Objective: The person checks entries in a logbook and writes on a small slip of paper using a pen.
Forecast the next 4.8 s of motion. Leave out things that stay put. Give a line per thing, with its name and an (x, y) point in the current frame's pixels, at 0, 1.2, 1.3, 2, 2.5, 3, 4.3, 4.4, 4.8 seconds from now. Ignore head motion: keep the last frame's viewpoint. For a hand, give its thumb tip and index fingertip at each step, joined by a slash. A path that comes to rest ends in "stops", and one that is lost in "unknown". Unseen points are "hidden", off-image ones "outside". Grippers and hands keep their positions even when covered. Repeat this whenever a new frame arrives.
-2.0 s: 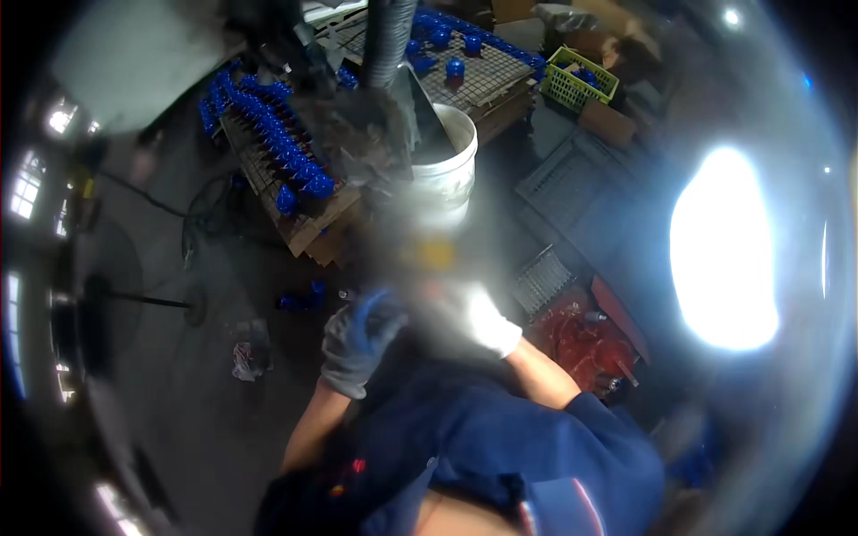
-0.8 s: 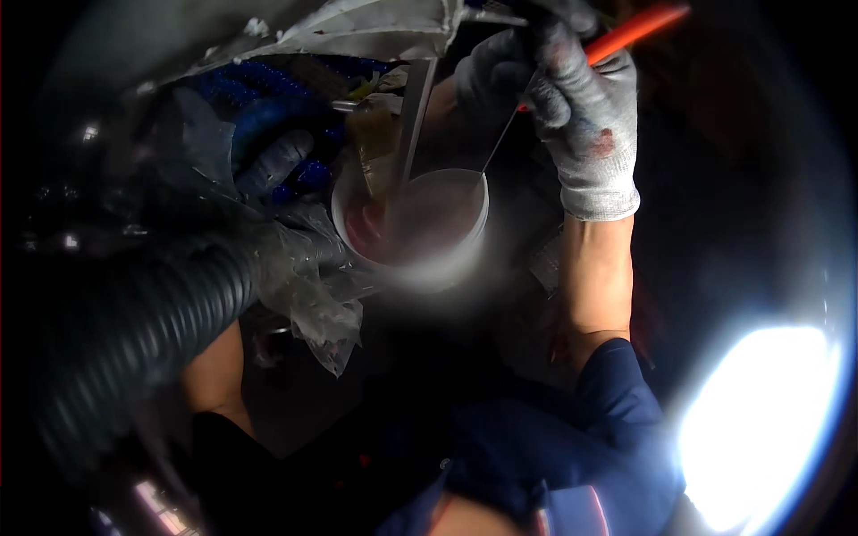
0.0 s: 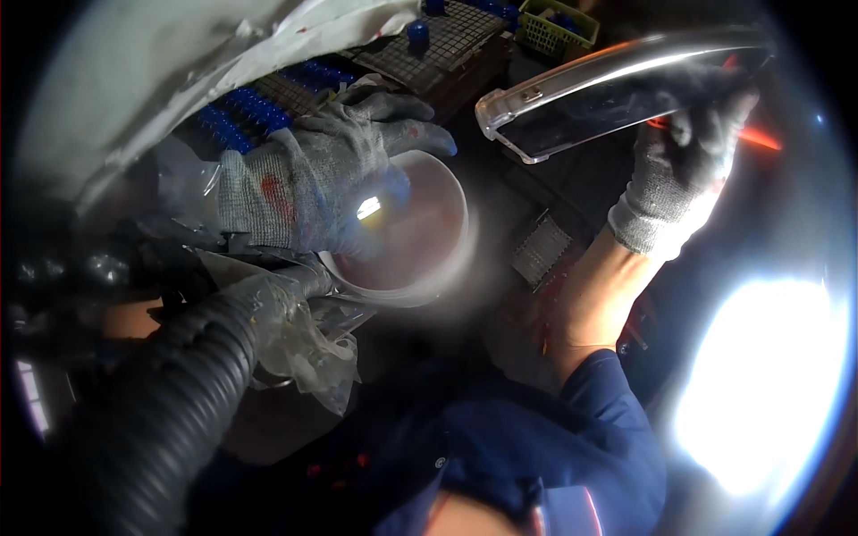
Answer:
orange pen: (731, 131) outside outside hidden hidden hidden (624, 384) (611, 394) (604, 390)
smartphone in clear case: (619, 94) outside outside hidden hidden hidden hidden hidden hidden
small slip of paper: hidden (195, 263) (200, 269) hidden hidden outside (610, 241) (618, 237) (645, 198)
large white logbook: (161, 74) (161, 74) (161, 74) (161, 74) hidden outside (584, 233) (595, 230) (626, 195)
left hand: (419, 242)/(419, 203) (173, 278)/(170, 249) (160, 285)/(156, 255) unknown
right hand: (765, 131)/(758, 97) outside outside unknown

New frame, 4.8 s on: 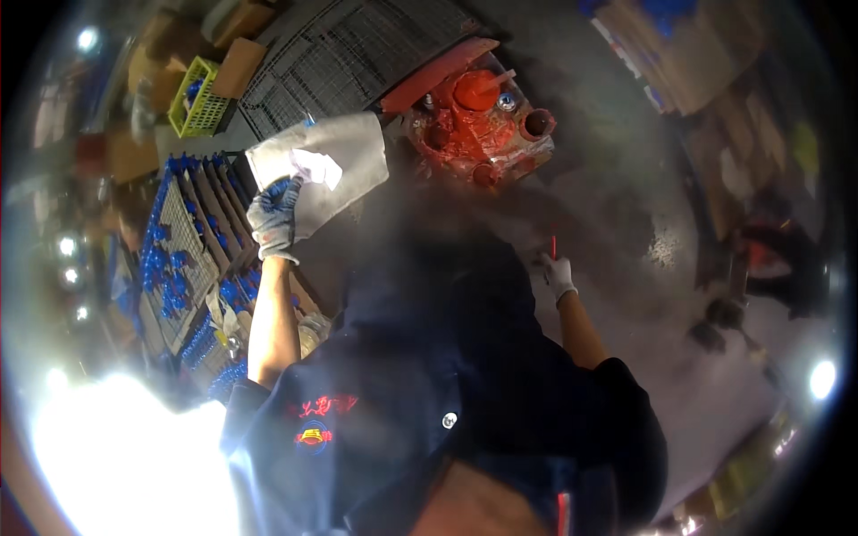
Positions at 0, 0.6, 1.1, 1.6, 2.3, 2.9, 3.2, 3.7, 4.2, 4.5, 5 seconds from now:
orange pen: (554, 248) (428, 165) (417, 192) (356, 266) (253, 214) (416, 156) (394, 155) (382, 256) (389, 221) (392, 191) (411, 225)
small slip of paper: (316, 167) (256, 112) (256, 107) (284, 52) (267, 26) (323, 33) (330, 52) (334, 147) (362, 170) (364, 150) (357, 145)
large white logbook: (319, 172) (271, 117) (278, 112) (307, 66) (325, 60) (370, 81) (382, 81) (366, 200) (374, 207) (379, 183) (386, 195)
left hand: (295, 181)/(285, 180) (241, 124)/(243, 128) (241, 116)/(244, 120) (264, 52)/(269, 57) (268, 43)/(276, 40) (334, 62)/(340, 52) (337, 67)/(344, 50) (328, 158)/(318, 150) (346, 156)/(376, 158) (359, 159)/(377, 157) (363, 163)/(378, 159)
right hand: (541, 253)/(538, 255) (415, 164)/(422, 169) (407, 194)/(416, 192) (345, 274)/(349, 268) (251, 219)/(252, 220) (398, 151)/(404, 143) (376, 163)/(385, 142) (376, 231)/(386, 221) (376, 206)/(379, 207) (377, 183)/(377, 185) (403, 212)/(406, 208)

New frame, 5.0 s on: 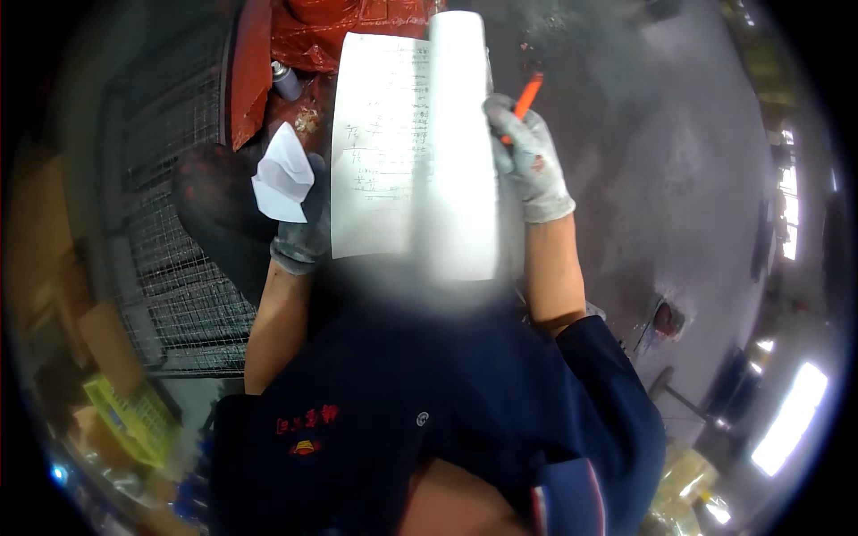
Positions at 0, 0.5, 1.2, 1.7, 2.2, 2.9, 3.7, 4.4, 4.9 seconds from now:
orange pen: (524, 103) (601, 59) (588, 191) (559, 137) (620, 152) (629, 185) (475, 139) (494, 141) (491, 144)
small slip of paper: (283, 176) (394, 133) outside (270, 180) (288, 172) (316, 166) (376, 170) (349, 183) (411, 209)
large white logbook: (416, 154) (492, 147) (491, 77) (386, 132) (415, 143) (420, 142) (434, 116) (442, 140) (426, 138)
left hand: (323, 179)/(332, 158) (372, 82)/(395, 44) outside (300, 168)/(313, 145) (311, 139)/(316, 112) (354, 135)/(360, 105) (374, 157)/(392, 141) (389, 182)/(385, 166) (380, 194)/(385, 180)
right hand: (489, 103)/(475, 108) (559, 67)/(552, 58) (549, 114)/(553, 82) (553, 121)/(519, 121) (588, 121)/(594, 111) (574, 148)/(611, 120) (422, 190)/(458, 92) (455, 175)/(480, 116) (449, 178)/(477, 122)

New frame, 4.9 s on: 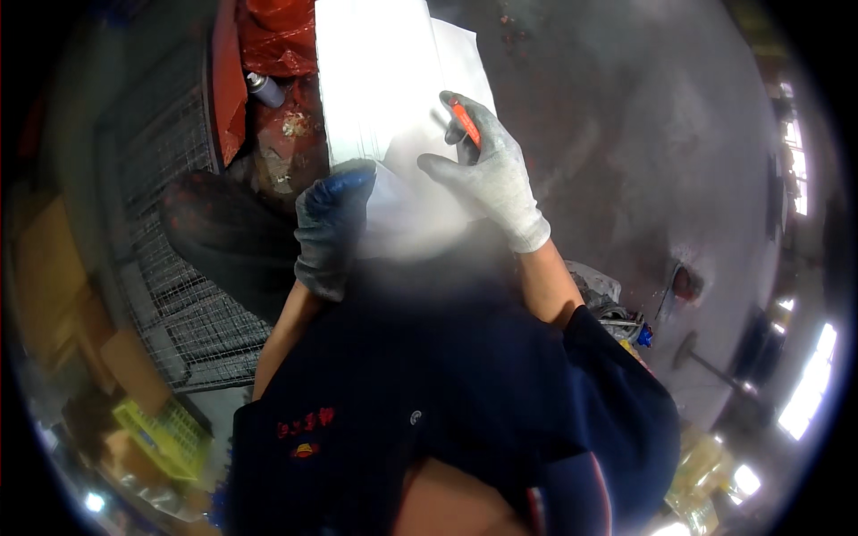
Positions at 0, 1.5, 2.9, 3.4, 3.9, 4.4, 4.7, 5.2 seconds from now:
orange pen: (466, 123) (490, 119) (539, 113) (542, 107) (525, 101) (522, 99) (522, 103) (503, 88)
small slip of paper: (395, 201) (450, 197) (378, 201) (283, 219) (247, 267) (140, 306) (318, 188) (360, 170)
large white logbook: (399, 127) (424, 97) (440, 120) (393, 123) (372, 145) (379, 145) (380, 145) (358, 144)
left hand: (362, 190)/(365, 175) (415, 177)/(422, 161) (356, 177)/(367, 164) (280, 207)/(282, 199) (234, 254)/(235, 243) (116, 283)/(154, 227) (320, 169)/(320, 146) (347, 148)/(358, 129)
right hand: (426, 165)/(450, 102) (449, 143)/(485, 88) (505, 112)/(500, 111) (509, 103)/(503, 117) (495, 101)/(484, 112) (491, 102)/(485, 112) (493, 107)/(490, 112) (486, 92)/(473, 83)

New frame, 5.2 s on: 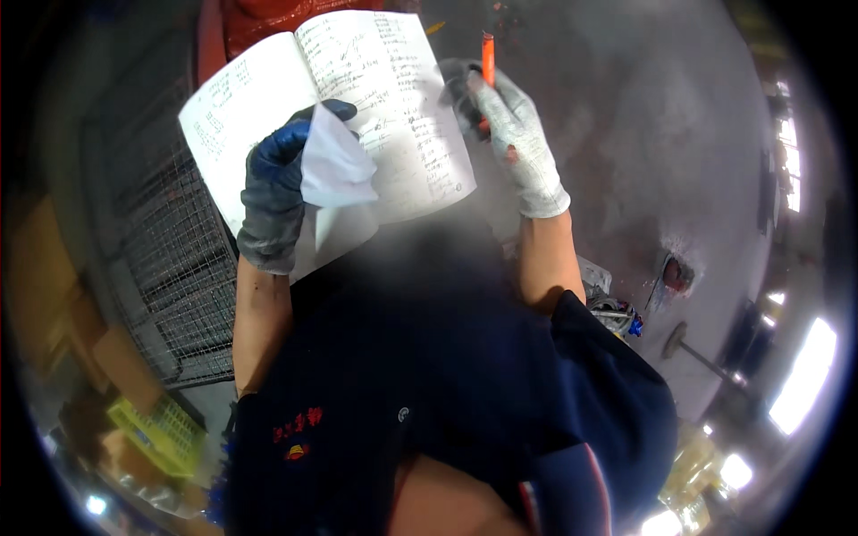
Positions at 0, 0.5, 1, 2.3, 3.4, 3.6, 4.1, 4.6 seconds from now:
orange pen: (488, 74) (353, 117) (445, 78) (415, 72) (437, 79) (460, 76) (464, 78) (468, 67)
small slip of paper: (335, 161) (239, 179) (115, 200) (343, 97) (350, 112) (324, 117) (329, 117) (301, 117)
large white logbook: (332, 134) (299, 132) (299, 132) (293, 151) (309, 141) stops
orange pen cap: hidden (306, 144) (237, 170) hidden hidden hidden hidden (323, 192)
left hand: (321, 138)/(334, 118) (271, 148)/(270, 122) (151, 180)/(162, 152) (315, 120)/(313, 101) (339, 126)/(345, 152) (336, 120)/(337, 152) (340, 126)/(344, 138) (320, 128)/(324, 146)
right hand: (470, 77)/(456, 69) (370, 94)/(340, 121) (451, 64)/(411, 68) (368, 96)/(383, 65) (410, 79)/(414, 64) (423, 75)/(442, 57) (414, 82)/(451, 56) (423, 77)/(457, 47)

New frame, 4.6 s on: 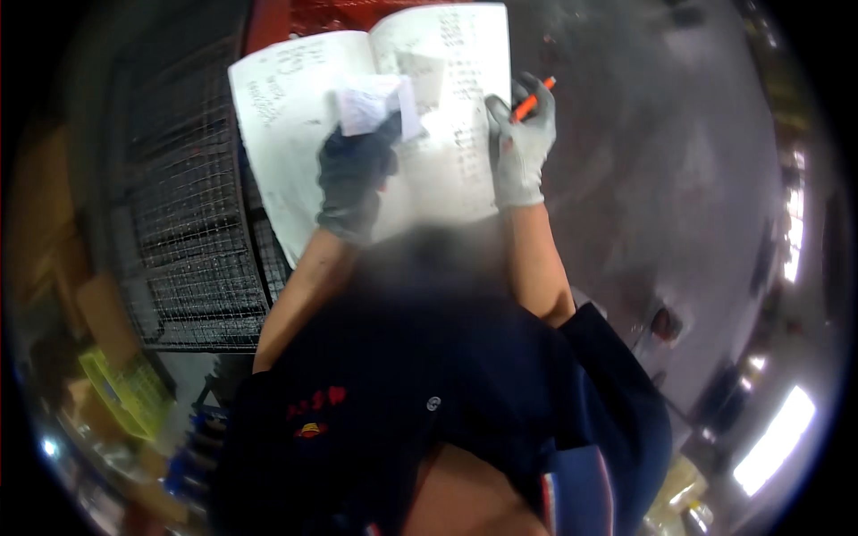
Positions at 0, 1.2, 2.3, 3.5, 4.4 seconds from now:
orange pen: (534, 99) (527, 125) (524, 120) (513, 108) (425, 171)
small slip of paper: (377, 106) (412, 101) (398, 104) (395, 103) (259, 306)
orange pen cap: (382, 184) (412, 170) (408, 171) (406, 174) (392, 257)
left hand: (393, 121)/(393, 140) (426, 108)/(426, 122) (412, 111)/(418, 98) (411, 110)/(420, 99) (325, 281)/(337, 290)
right hand: (493, 99)/(526, 78) (517, 119)/(511, 102) (506, 117)/(506, 100) (489, 118)/(503, 86) (414, 176)/(409, 155)

